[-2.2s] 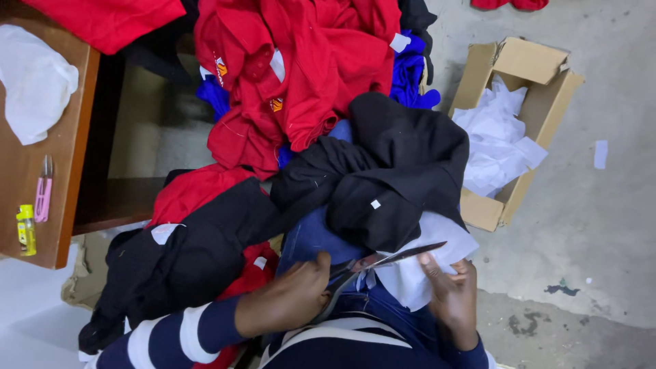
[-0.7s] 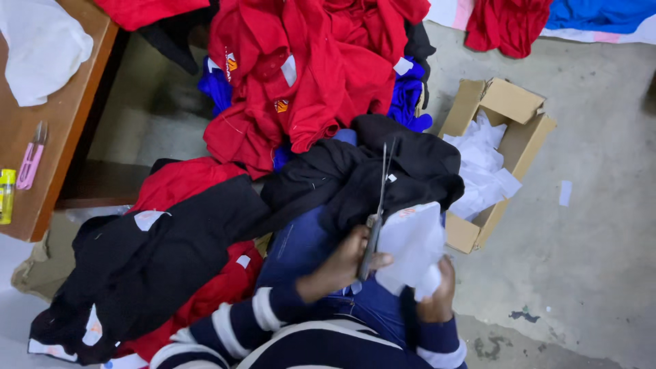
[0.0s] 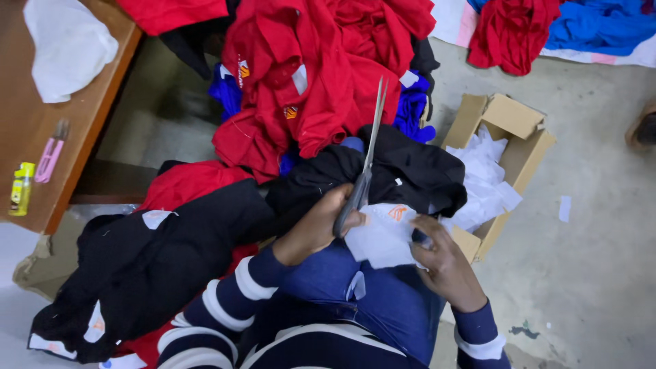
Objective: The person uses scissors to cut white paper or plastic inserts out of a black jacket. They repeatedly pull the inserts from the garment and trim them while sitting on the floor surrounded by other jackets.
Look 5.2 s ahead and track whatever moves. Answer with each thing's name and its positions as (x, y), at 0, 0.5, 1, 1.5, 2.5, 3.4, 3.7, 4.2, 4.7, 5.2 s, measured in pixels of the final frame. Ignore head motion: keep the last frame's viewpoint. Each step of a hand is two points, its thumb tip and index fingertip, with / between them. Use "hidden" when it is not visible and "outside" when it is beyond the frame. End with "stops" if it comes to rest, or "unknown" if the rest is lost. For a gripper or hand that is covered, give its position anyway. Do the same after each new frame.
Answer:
large black-handled scissors: (366, 172) (374, 235) (364, 246) (371, 236) (378, 221) (350, 177) (335, 186) (353, 169) (426, 225) (394, 188)
black jacket with orange logos: (390, 179) (358, 178) (359, 177) (355, 181) (362, 176) (380, 177) (380, 177) (384, 175) (377, 161) (355, 186)
white backing sheet: (384, 236) (425, 180) (413, 183) (409, 208) (413, 215) (518, 207) (478, 175) (485, 182) stops
left hand: (370, 224)/(361, 213) (361, 283)/(353, 274) (356, 289)/(347, 273) (360, 284)/(352, 269) (363, 266)/(359, 249) (345, 215)/(335, 199) (335, 210)/(331, 206) (372, 217)/(366, 197) (414, 274)/(408, 252) (388, 222)/(386, 198)
right hand: (415, 259)/(414, 251) (431, 198)/(411, 190) (423, 204)/(409, 188) (406, 232)/(395, 216) (397, 244)/(395, 235) (498, 219)/(495, 208) (487, 178)/(475, 187) (424, 214)/(417, 211) (416, 200)/(418, 186) (431, 241)/(422, 240)

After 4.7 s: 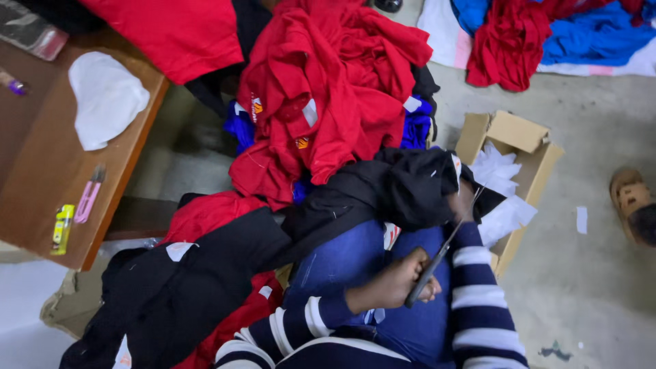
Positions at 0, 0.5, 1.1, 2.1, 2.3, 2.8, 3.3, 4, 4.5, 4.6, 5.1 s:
large black-handled scissors: (443, 251) (409, 217) (410, 185) (435, 205) (401, 286) (391, 295) (411, 279) (412, 275) (425, 268) (422, 267) (428, 275)
black jacket with orange logos: (390, 190) (371, 216) (364, 196) (373, 196) (381, 203) (389, 198) (378, 199) (374, 203) (382, 202) (387, 202) (389, 204)
white backing sheet: hidden (428, 264) (440, 246) (445, 238) (454, 231) (454, 235) (451, 233) (442, 240) (452, 232) (451, 232) (432, 254)
black garment with white patches: (174, 287) (174, 287) (174, 287) (174, 287) (174, 287) (174, 287) (174, 287) (174, 287) (174, 287) (174, 287) (139, 296)
red garment with blue-and-white patches: (210, 213) (210, 213) (210, 213) (210, 213) (210, 213) (210, 213) (210, 213) (210, 213) (210, 213) (210, 213) (204, 250)
left hand: (435, 301)/(427, 279) (405, 250)/(402, 227) (415, 230)/(408, 216) (430, 244)/(419, 234) (395, 314)/(387, 306) (370, 341)/(356, 344) (396, 327)/(384, 309) (401, 310)/(391, 294) (354, 276)/(358, 275) (293, 264)/(280, 239) (192, 285)/(194, 280)
right hand: (430, 226)/(432, 212) (449, 268)/(440, 266) (470, 256)/(468, 232) (444, 248)/(438, 253) (464, 238)/(455, 249) (469, 225)/(462, 235) (462, 242)/(453, 249) (451, 253)/(442, 263) (439, 244)/(442, 257) (440, 242)/(445, 259) (447, 236)/(452, 255)

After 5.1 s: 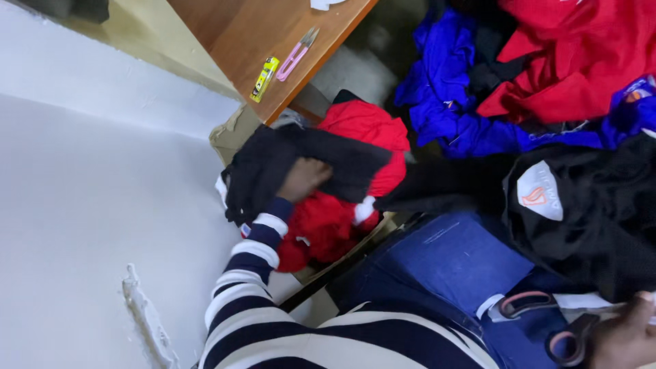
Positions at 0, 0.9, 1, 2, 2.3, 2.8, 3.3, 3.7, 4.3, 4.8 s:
large black-handled scissors: (579, 318) (595, 323) (595, 315) (595, 306) (603, 301) (612, 312) (602, 306) (588, 302) (594, 309) (595, 310)
black jacket with orange logos: (584, 215) (595, 220) (605, 215) (605, 212) (606, 211) (603, 212) (603, 212) (616, 211) (590, 207) (602, 211)
white backing sheet: (605, 301) (633, 304) outside outside outside outside outside outside outside outside
black garment with white patches: (292, 166) (238, 161) stops
red garment with blue-and-white patches: (354, 154) (315, 184) stops
red garment with orange logo: (323, 231) (363, 222) (366, 218) outside outside outside stops
left hand: (331, 179)/(333, 175) (358, 194)/(368, 190) (373, 217)/(368, 222) outside (568, 29)/(565, 44) (603, 331)/(574, 318) (548, 344)/(546, 324) (541, 330)/(550, 328) (558, 344)/(546, 337) (565, 351)/(543, 344)
right hand: (655, 300)/(636, 320) outside/(654, 307) (653, 296)/(649, 301) (641, 297)/(626, 317) (642, 294)/(629, 316) outside/(645, 309) (647, 299)/(629, 307) outside (655, 323)/(638, 320) outside/(642, 324)

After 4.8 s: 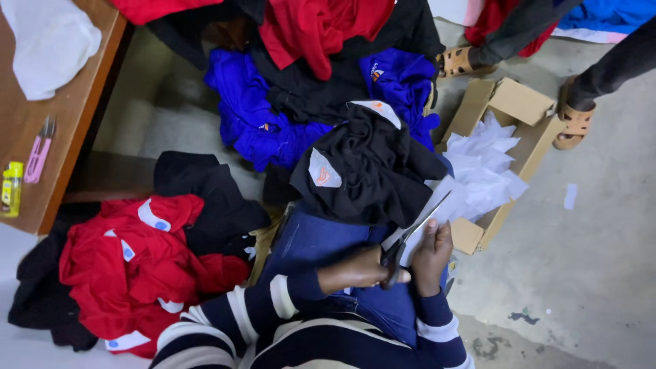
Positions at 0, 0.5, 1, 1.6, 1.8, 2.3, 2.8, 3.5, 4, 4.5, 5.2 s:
large black-handled scissors: (404, 238) (401, 235) (402, 225) (406, 214) (406, 211) (387, 178) (390, 220) (374, 128) (374, 174) (373, 179) (416, 242)
black jacket with orange logos: (364, 169) (359, 169) (359, 167) (359, 169) (362, 167) (364, 164) (362, 165) (339, 162) (352, 166) (369, 161) (383, 171)
white backing sheet: (433, 213) (428, 213) (430, 212) (427, 213) (427, 212) (422, 216) (420, 217) (406, 178) (445, 199) (415, 183) (467, 187)
small white backing scrap: hidden hidden hidden hidden hidden (489, 211) (480, 167) hidden hidden hidden hidden
left hand: (401, 280)/(390, 284) (385, 272)/(382, 274) (391, 258)/(385, 256) (389, 250)/(386, 248) (387, 247)/(386, 248) (372, 226)/(368, 220) (375, 255)/(367, 244) (396, 172)/(383, 160) (410, 237)/(413, 204) (385, 213)/(372, 200) (411, 278)/(400, 263)
right hand: (437, 226)/(428, 231) (430, 226)/(422, 228) (431, 229)/(423, 235) (426, 231)/(419, 237) (426, 232)/(420, 237) (486, 200)/(479, 199) (448, 195)/(441, 177) (403, 226)/(428, 210) (517, 169)/(503, 196) (455, 176)/(459, 179) (451, 211)/(445, 232)

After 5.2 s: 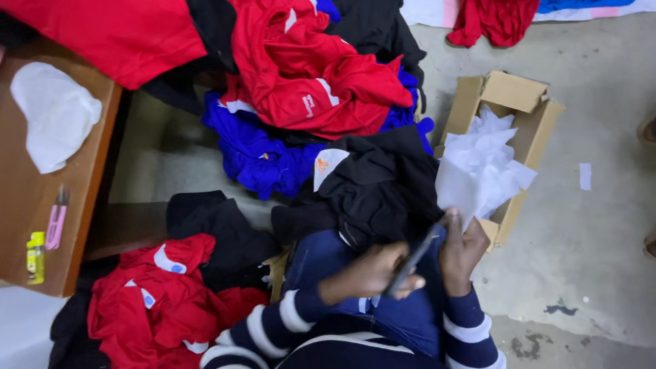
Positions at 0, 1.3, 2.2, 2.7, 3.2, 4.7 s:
large black-handled scissors: (420, 251) (416, 238) (396, 240) (372, 246) (390, 244) (378, 257)
white backing sheet: (459, 190) (460, 208) (467, 211) (466, 233) (452, 242) (410, 266)
left hand: (420, 288)/(408, 275) (398, 280)/(389, 270) (376, 267)/(368, 259) (343, 273)/(341, 265) (364, 274)/(358, 260) (357, 288)/(351, 278)
right hand: (450, 215)/(449, 236) (445, 234)/(445, 264) (438, 234)/(443, 234) (466, 221)/(467, 216) (464, 227)/(472, 215) (399, 280)/(405, 268)

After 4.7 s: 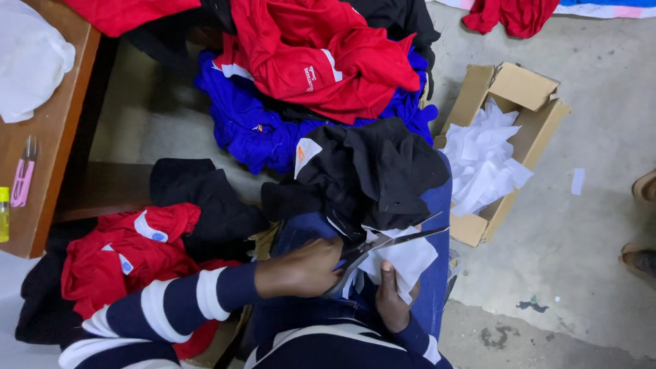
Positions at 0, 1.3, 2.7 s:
large black-handled scissors: (369, 247) (363, 129) (307, 201)
black jacket with orange logos: (369, 176) (383, 178) (344, 202)
white backing sheet: (400, 258) (480, 176) (480, 176)
left hand: (345, 276)/(339, 265) (370, 171)/(351, 157) (323, 237)/(306, 187)
right hand: (388, 271)/(395, 259) (382, 193)/(404, 169) (355, 188)/(360, 162)

